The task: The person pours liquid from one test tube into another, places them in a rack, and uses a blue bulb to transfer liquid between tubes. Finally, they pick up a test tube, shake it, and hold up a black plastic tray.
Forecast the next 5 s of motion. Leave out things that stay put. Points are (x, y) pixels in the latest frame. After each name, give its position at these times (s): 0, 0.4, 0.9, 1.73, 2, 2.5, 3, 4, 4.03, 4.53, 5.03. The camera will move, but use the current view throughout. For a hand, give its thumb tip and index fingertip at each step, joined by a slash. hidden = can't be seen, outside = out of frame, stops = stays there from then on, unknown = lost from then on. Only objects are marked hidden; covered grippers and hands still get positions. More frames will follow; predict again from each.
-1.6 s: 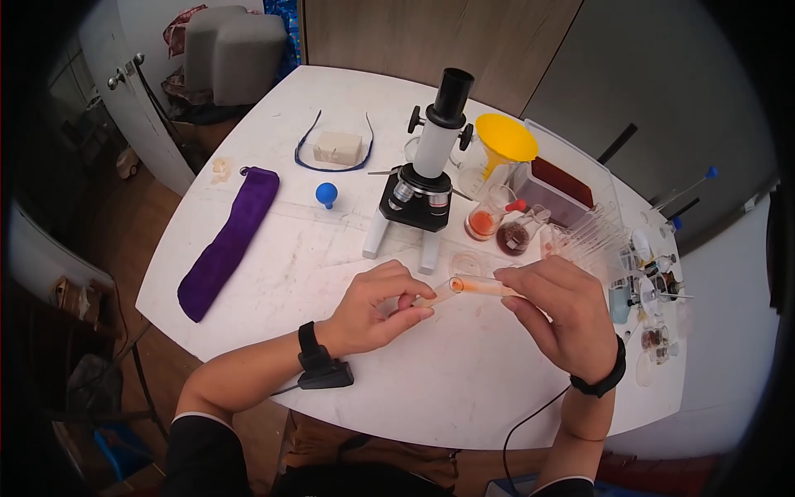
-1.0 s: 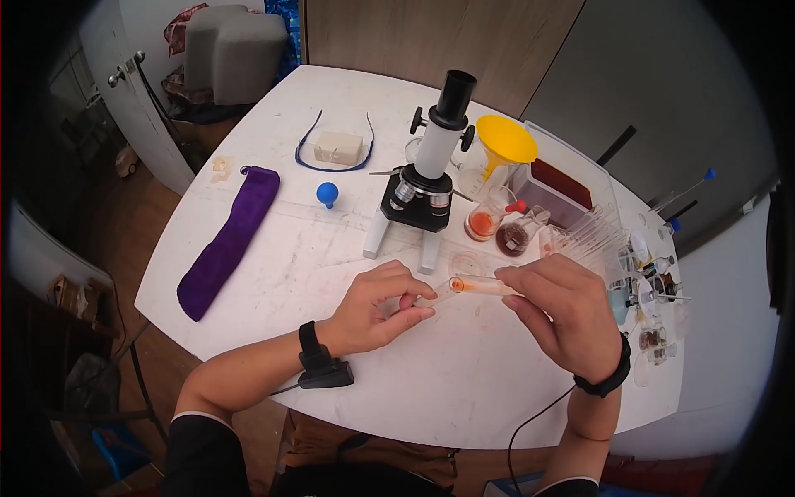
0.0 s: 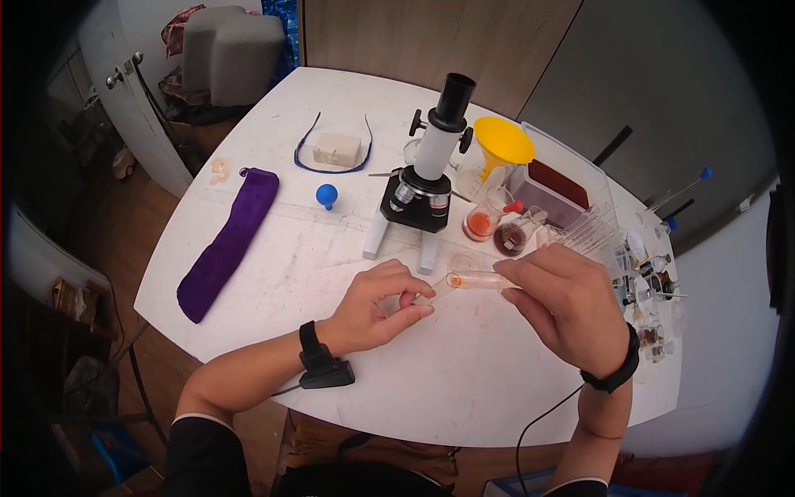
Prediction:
clear glass test tube: (492, 281) (491, 278) (489, 277) (486, 277) (483, 278) (473, 283) (477, 286) (481, 285) stops
right hand: (515, 295)/(510, 274) (514, 293)/(508, 270) (514, 293)/(509, 268) (528, 289)/(516, 276) (526, 289)/(517, 279) (520, 294)/(519, 288) (528, 296)/(524, 291) (519, 299)/(509, 282) (519, 299)/(508, 282) (504, 297)/(501, 280) (524, 292)/(508, 275)

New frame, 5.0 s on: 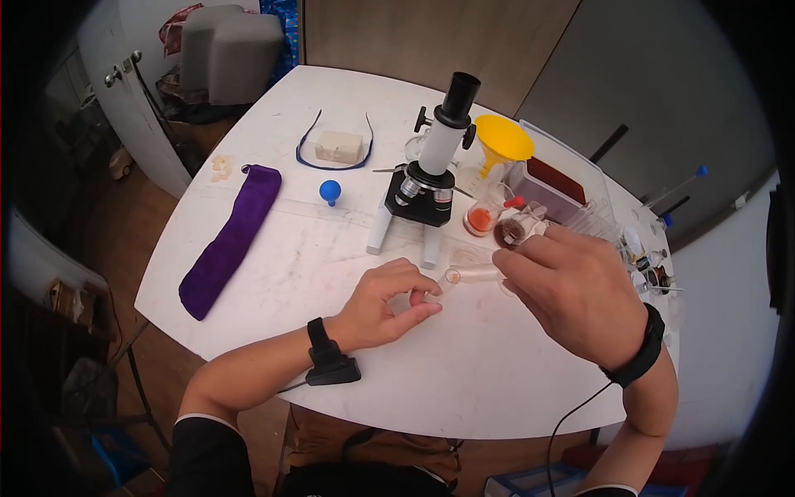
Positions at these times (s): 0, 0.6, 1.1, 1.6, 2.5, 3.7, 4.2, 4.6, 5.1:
clear glass test tube: (491, 273) (485, 275) (485, 278) (484, 278) (512, 256) (492, 281) stops
right hand: (528, 282)/(514, 265) (532, 284)/(529, 277) (532, 289)/(531, 281) (528, 286)/(528, 284) (525, 274)/(517, 260) (515, 298)/(512, 282) (518, 296)/(515, 280) (517, 295)/(516, 280) (525, 295)/(525, 279)

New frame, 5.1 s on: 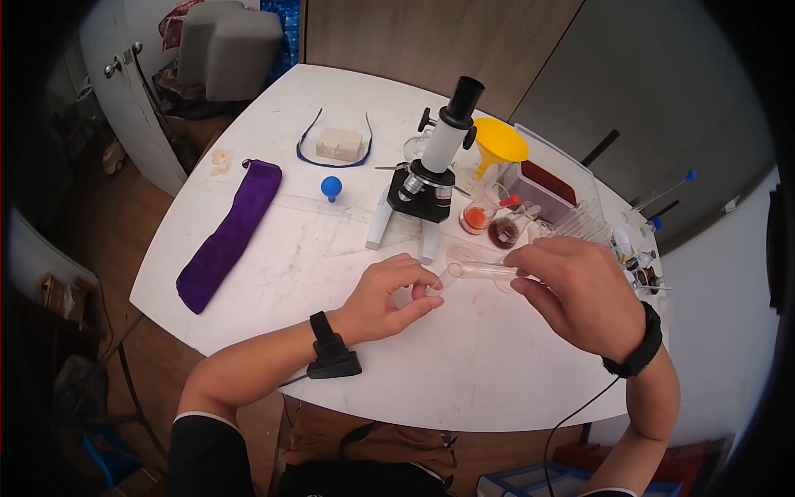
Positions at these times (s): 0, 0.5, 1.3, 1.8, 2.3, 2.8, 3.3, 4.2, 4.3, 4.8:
clear glass test tube: (496, 271) (568, 256) (623, 267) (598, 245) (587, 245) (584, 242) (585, 241) (594, 242) (594, 242) hidden
right hand: (524, 285)/(525, 270) (576, 270)/(575, 253) (649, 250)/(646, 247) (618, 234)/(618, 234) (604, 234)/(605, 234) (596, 237)/(599, 236) (595, 239)/(600, 237) (622, 254)/(622, 253) (611, 252)/(611, 253) (576, 235)/(582, 244)

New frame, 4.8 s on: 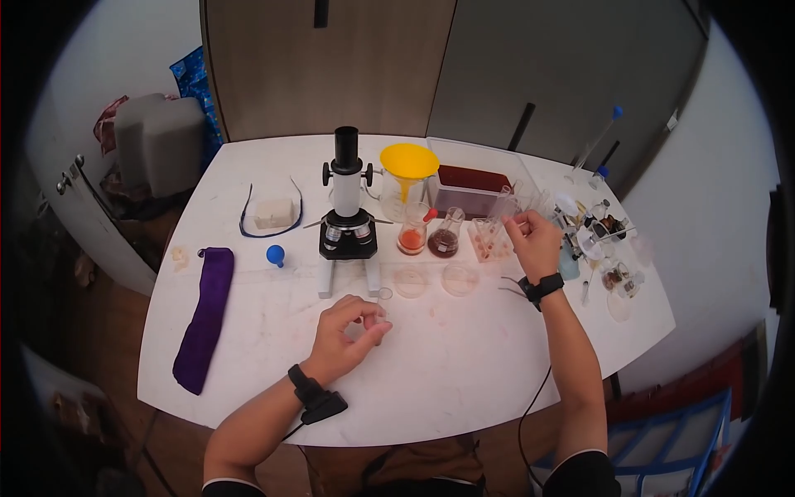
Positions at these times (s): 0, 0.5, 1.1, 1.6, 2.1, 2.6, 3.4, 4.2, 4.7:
glass test tube with red residue: (506, 217) (501, 224) (511, 218) (506, 243) (466, 281) (441, 290) (428, 287) (427, 286) (445, 262)
right hand: (507, 220)/(517, 225) (506, 214)/(516, 220) (524, 201)/(529, 208) (532, 212)/(533, 217) (483, 255)/(486, 254) (452, 277)/(458, 272) (431, 284)/(437, 276) (424, 294)/(427, 282) (442, 273)/(436, 250)

